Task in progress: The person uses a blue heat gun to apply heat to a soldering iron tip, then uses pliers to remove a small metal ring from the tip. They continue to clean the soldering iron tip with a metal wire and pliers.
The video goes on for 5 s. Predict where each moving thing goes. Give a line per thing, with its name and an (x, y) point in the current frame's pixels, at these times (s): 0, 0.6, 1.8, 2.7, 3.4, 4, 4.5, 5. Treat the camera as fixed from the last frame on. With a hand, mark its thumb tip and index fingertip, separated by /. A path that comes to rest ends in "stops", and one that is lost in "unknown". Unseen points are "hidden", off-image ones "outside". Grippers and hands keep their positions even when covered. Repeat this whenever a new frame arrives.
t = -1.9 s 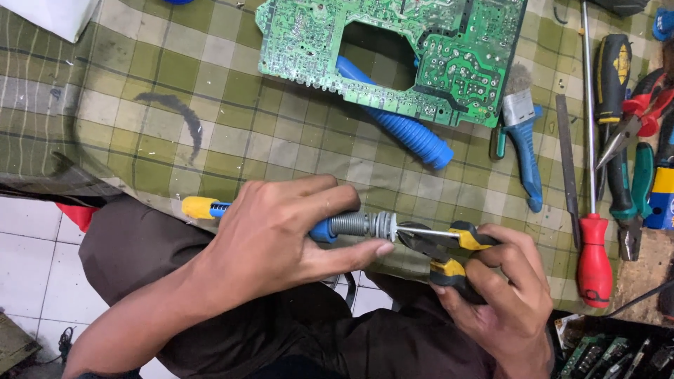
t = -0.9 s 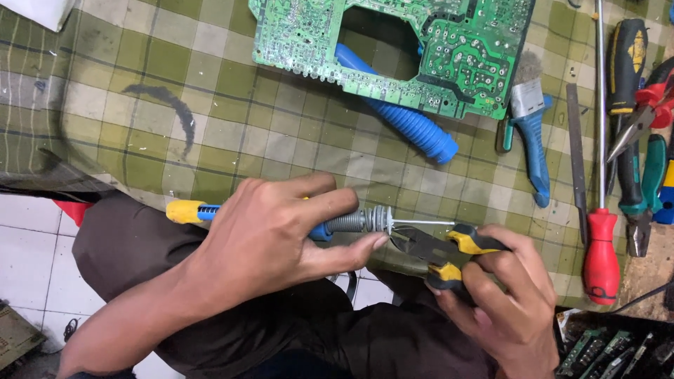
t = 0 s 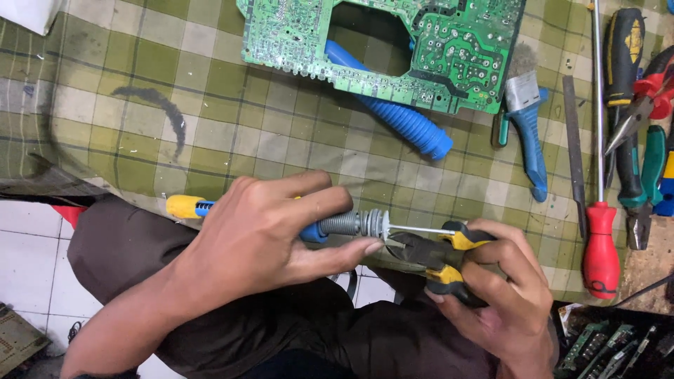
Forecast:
blue and yellow desoldering pump with spring and metal rod: (313, 231) (311, 244) (312, 214) (344, 221) (350, 233) (346, 229) (346, 233) (350, 233)
yellow and black cutting pliers: (435, 254) (434, 257) (445, 251) (479, 191) stops
left hand: (376, 246)/(331, 219) (376, 264)/(327, 231) (375, 250)/(327, 224) (393, 248)/(357, 228) (396, 265)/(360, 244) (396, 260)/(352, 241) stops
right hand: (437, 289)/(460, 272) (427, 292)/(446, 274) (438, 282)/(462, 264) (413, 248)/(417, 247) (413, 256)/(418, 261) (424, 260)/(426, 248) (415, 258)/(419, 244) (413, 255)/(419, 249)

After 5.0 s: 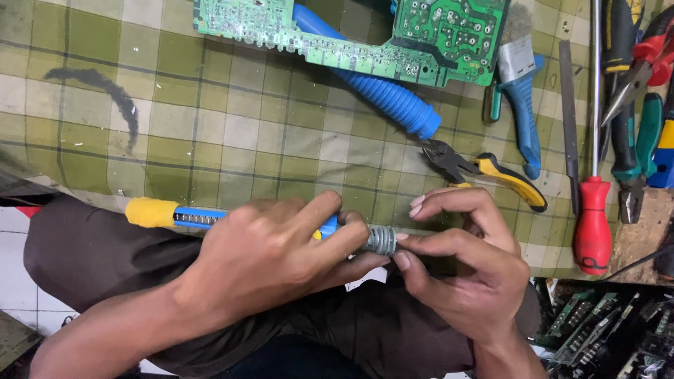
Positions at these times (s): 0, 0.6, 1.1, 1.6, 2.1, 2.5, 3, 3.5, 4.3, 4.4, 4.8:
blue and yellow desoldering pump with spring and metal rod: (327, 227) (326, 233) (330, 237) (330, 245) (329, 244) (329, 244) (327, 242) (321, 230) (315, 259) stops
left hand: (383, 253)/(331, 240) (381, 251)/(333, 238) (382, 249)/(339, 230) (385, 257)/(343, 234) (383, 253)/(344, 233) (381, 255)/(342, 234) (385, 261)/(347, 233) (383, 262)/(332, 238) (370, 278)/(323, 247) (369, 277)/(319, 249) (366, 281)/(324, 248)
right hand: (398, 249)/(405, 241) (400, 247)/(405, 239) (408, 244)/(411, 234) (406, 249)/(411, 241) (404, 255)/(410, 241) (405, 249)/(407, 239) (427, 242)/(423, 237) (407, 265)/(412, 256) (390, 269)/(399, 268) (389, 267)/(398, 265) (386, 274)/(388, 267)

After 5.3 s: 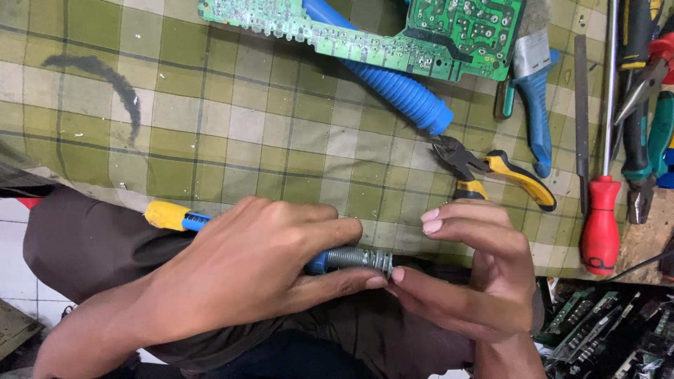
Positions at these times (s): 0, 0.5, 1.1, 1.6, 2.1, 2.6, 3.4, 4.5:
left hand: (374, 284)/(343, 250) (374, 283)/(343, 254) (370, 280)/(326, 259) (375, 279)/(336, 262) (373, 282)/(323, 270) (375, 297)/(330, 282) (375, 292)/(326, 277) (370, 304)/(322, 286)
right hand: (391, 277)/(399, 275) (389, 278)/(395, 274) (389, 280)/(390, 268) (386, 289)/(394, 274) (382, 278)/(389, 269) (385, 306)/(394, 286) (379, 294)/(392, 280) (429, 277)/(440, 268)

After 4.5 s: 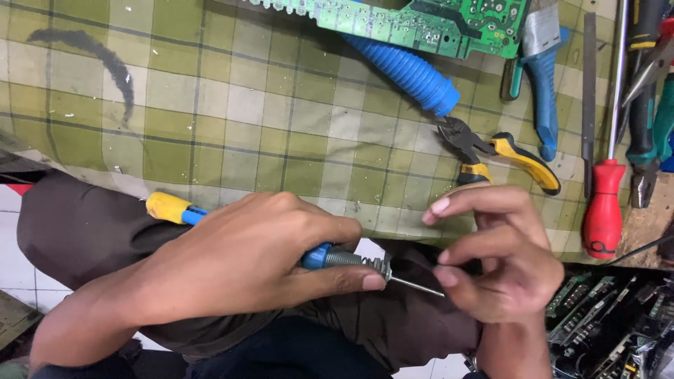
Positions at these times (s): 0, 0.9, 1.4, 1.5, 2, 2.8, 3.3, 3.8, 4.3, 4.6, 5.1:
blue and yellow desoldering pump with spring and metal rod: (316, 256) (315, 283) (315, 290) (315, 293) (311, 306) (316, 264) (316, 262) (314, 264) (320, 271) (322, 281) (324, 286)
left hand: (378, 288)/(329, 272) (372, 324)/(326, 296) (374, 329)/(324, 307) (373, 335)/(345, 313) (366, 353)/(327, 330) (377, 290)/(345, 243) (378, 285)/(335, 250) (375, 287)/(334, 250) (380, 295)/(337, 262) (385, 310)/(339, 269) (383, 320)/(365, 263)
right hand: (438, 262)/(449, 252) (406, 319)/(392, 298) (388, 331)/(391, 313) (389, 336)/(392, 324) (392, 355)/(372, 323) (475, 312)/(456, 269) (395, 285)/(407, 273) (396, 290)/(405, 259) (393, 290)/(403, 270) (380, 305)/(404, 283) (385, 316)/(409, 290)

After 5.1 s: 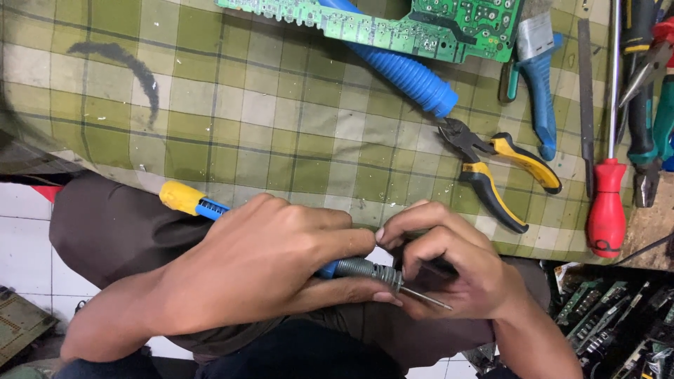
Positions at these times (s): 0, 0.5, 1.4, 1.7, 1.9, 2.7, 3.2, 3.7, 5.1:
blue and yellow desoldering pump with spring and metal rod: (327, 268) (328, 263) (320, 242) (326, 207) (332, 206) (334, 245) (338, 249) (334, 217) (344, 221)
left hand: (382, 298)/(366, 249) (387, 292)/(349, 249) (379, 264)/(330, 225) (390, 253)/(337, 220) (400, 249)/(345, 219) (397, 294)/(349, 248) (398, 293)/(352, 250) (395, 271)/(344, 233) (413, 245)/(357, 222)
right hand: (385, 297)/(407, 272) (417, 276)/(415, 258) (435, 228)/(442, 220) (486, 219)/(482, 210) (442, 254)/(437, 229) (415, 272)/(426, 267) (428, 279)/(423, 256) (414, 266)/(410, 253) (426, 241)/(424, 219)

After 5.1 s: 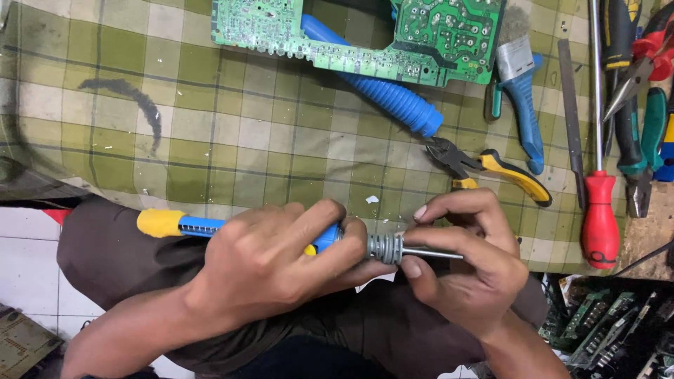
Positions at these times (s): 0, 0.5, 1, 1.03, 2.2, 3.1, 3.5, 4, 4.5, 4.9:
blue and yellow desoldering pump with spring and metal rod: (325, 239) (332, 238) (332, 244) (333, 244) (327, 267) (318, 279) (317, 279) (308, 220) (308, 217) (288, 218)
yellow and black cutting pliers: (471, 169) (471, 169) (471, 169) (471, 169) (471, 169) (471, 169) (471, 169) (471, 169) (476, 180) (480, 235)
left hand: (391, 261)/(338, 239) (399, 253)/(346, 235) (398, 259)/(350, 231) (397, 259)/(349, 233) (385, 286)/(341, 258) (384, 309)/(335, 278) (382, 308)/(343, 280) (368, 236)/(320, 217) (365, 219)/(321, 204) (360, 235)/(313, 206)
right hand: (406, 256)/(405, 235) (410, 247)/(409, 232) (409, 249)/(410, 229) (410, 251)/(411, 229) (411, 275)/(407, 265) (397, 276)/(428, 253) (401, 289)/(441, 245) (455, 206)/(481, 167) (475, 207)/(495, 182) (487, 273)/(495, 234)

